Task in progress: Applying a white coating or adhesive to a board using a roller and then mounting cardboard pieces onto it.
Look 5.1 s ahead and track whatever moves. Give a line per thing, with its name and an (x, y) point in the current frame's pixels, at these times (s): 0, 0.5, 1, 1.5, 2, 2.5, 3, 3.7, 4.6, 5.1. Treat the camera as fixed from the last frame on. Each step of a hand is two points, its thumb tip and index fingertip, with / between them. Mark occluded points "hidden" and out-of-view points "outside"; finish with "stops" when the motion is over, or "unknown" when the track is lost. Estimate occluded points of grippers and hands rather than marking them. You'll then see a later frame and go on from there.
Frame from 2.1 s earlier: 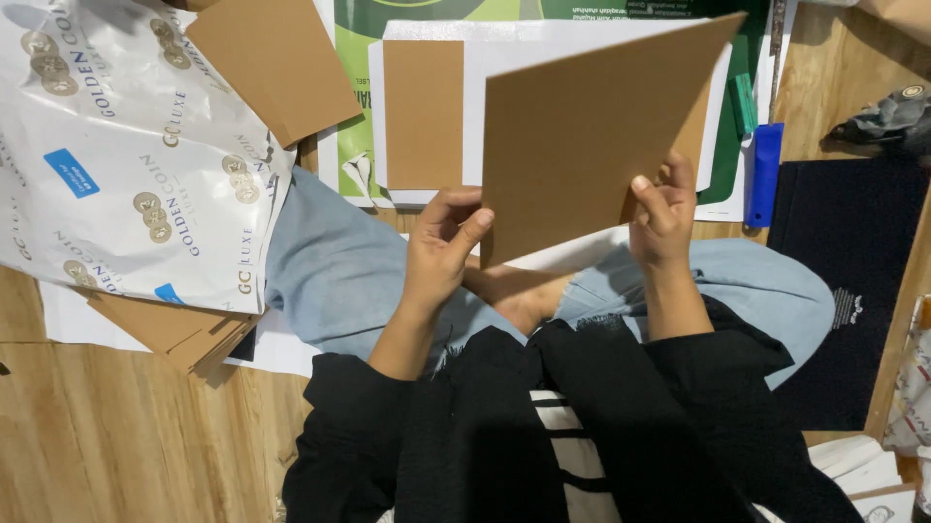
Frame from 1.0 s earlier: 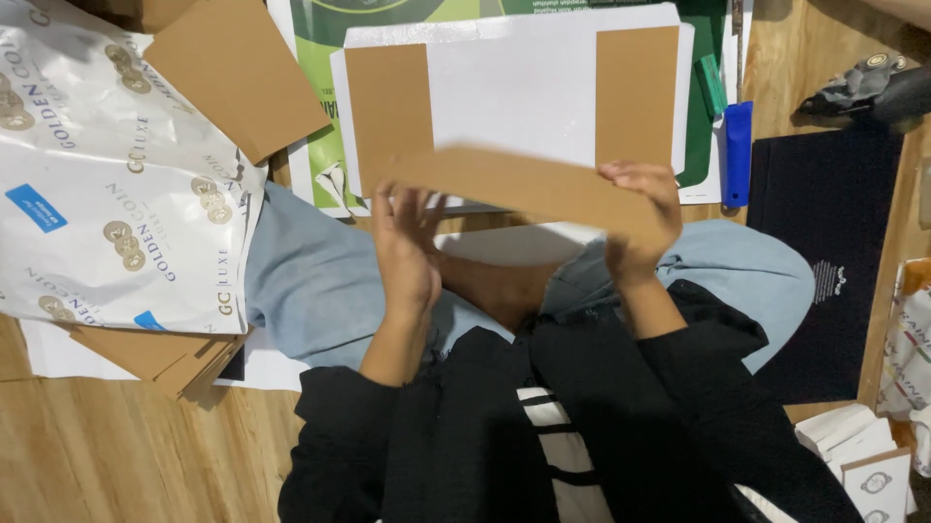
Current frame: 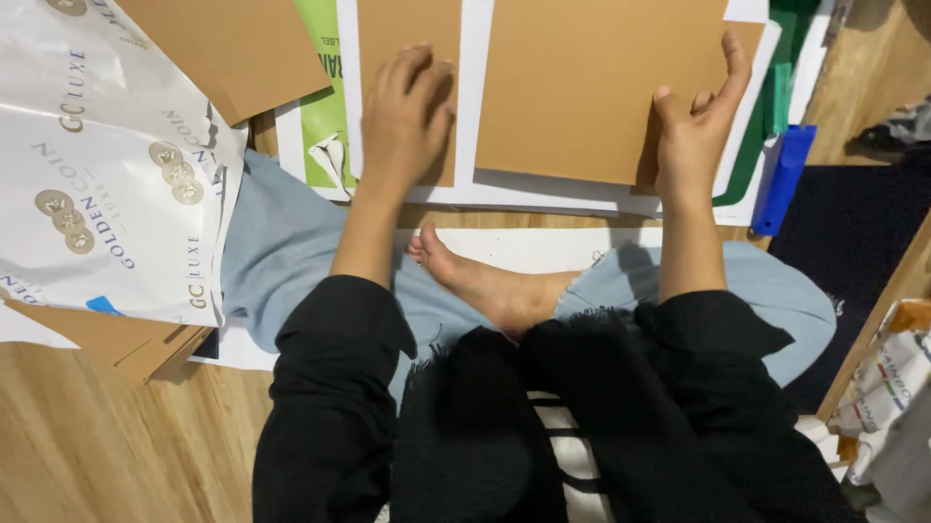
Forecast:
large brown cardboard panel: (596, 80) (572, 92) (569, 96) (569, 96) (564, 97) (561, 91) (558, 95) (559, 95) (558, 105) (557, 105)
left hand: (441, 100)/(445, 68) (462, 104)/(464, 66) (460, 104)/(464, 67) (460, 106)/(464, 69) (467, 103)/(469, 61) (472, 96)/(477, 60) (471, 100)/(477, 65) (471, 101)/(478, 70) (472, 105)/(438, 56) (462, 109)/(449, 63)
right hand: (666, 96)/(728, 40) (636, 113)/(678, 59) (629, 112)/(674, 61) (628, 113)/(672, 61) (621, 113)/(663, 77) (614, 116)/(657, 77) (613, 116)/(652, 77) (612, 113)/(651, 77) (615, 114)/(651, 80) (616, 120)/(632, 91)

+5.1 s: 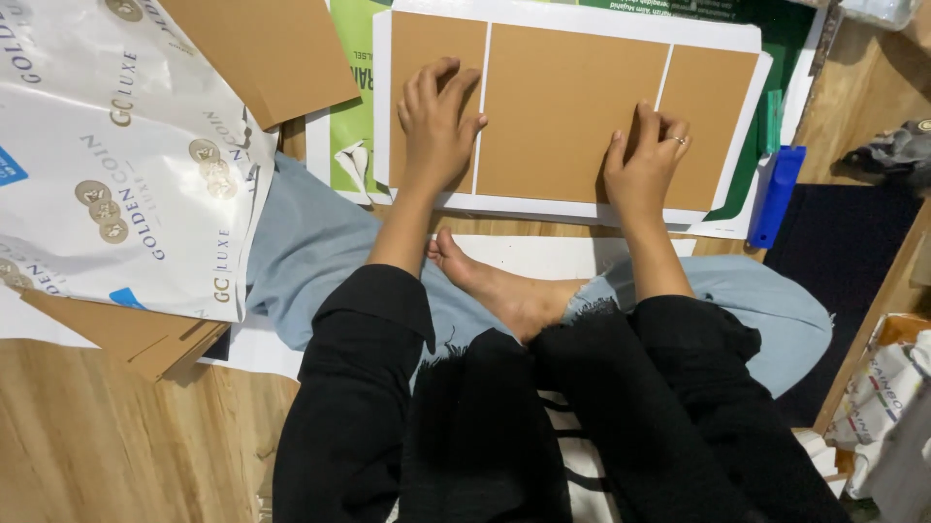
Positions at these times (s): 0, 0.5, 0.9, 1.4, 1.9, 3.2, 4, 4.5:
left hand: (482, 118)/(472, 74) (481, 128)/(505, 71) (494, 118)/(507, 67) (506, 111)/(516, 69) (504, 111)/(509, 62) (584, 147)/(597, 78) (535, 123)/(512, 48) (535, 120)/(510, 47)
right hand: (624, 133)/(639, 105) (595, 132)/(644, 105) (594, 131)/(648, 82) (596, 132)/(660, 77) (591, 134)/(657, 79) (595, 117)/(654, 59) (539, 120)/(566, 67) (586, 106)/(636, 50)

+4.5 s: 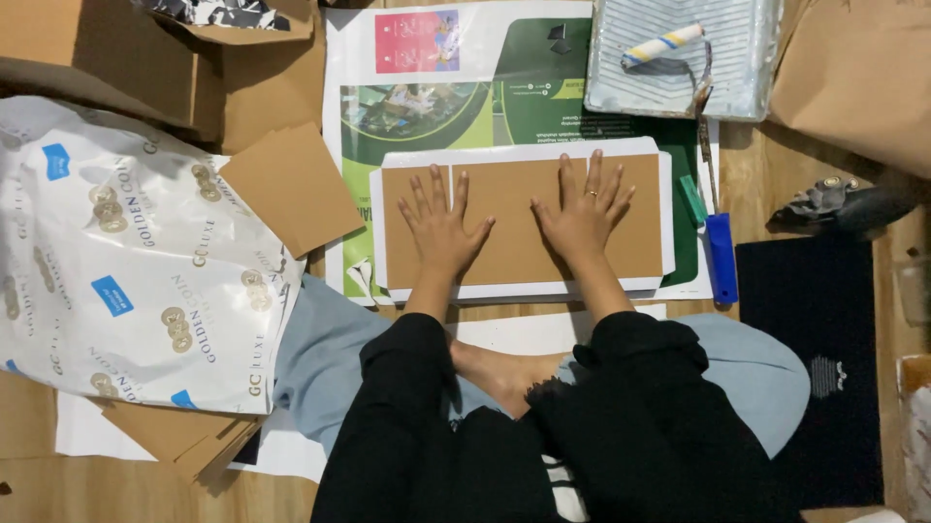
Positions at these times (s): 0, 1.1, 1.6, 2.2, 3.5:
left hand: (493, 220)/(465, 174) (541, 231)/(524, 179) unknown
right hand: (531, 205)/(558, 161) (568, 191)/(614, 156) (619, 175)/(610, 214) (571, 181)/(570, 200) (645, 241)/(673, 231)

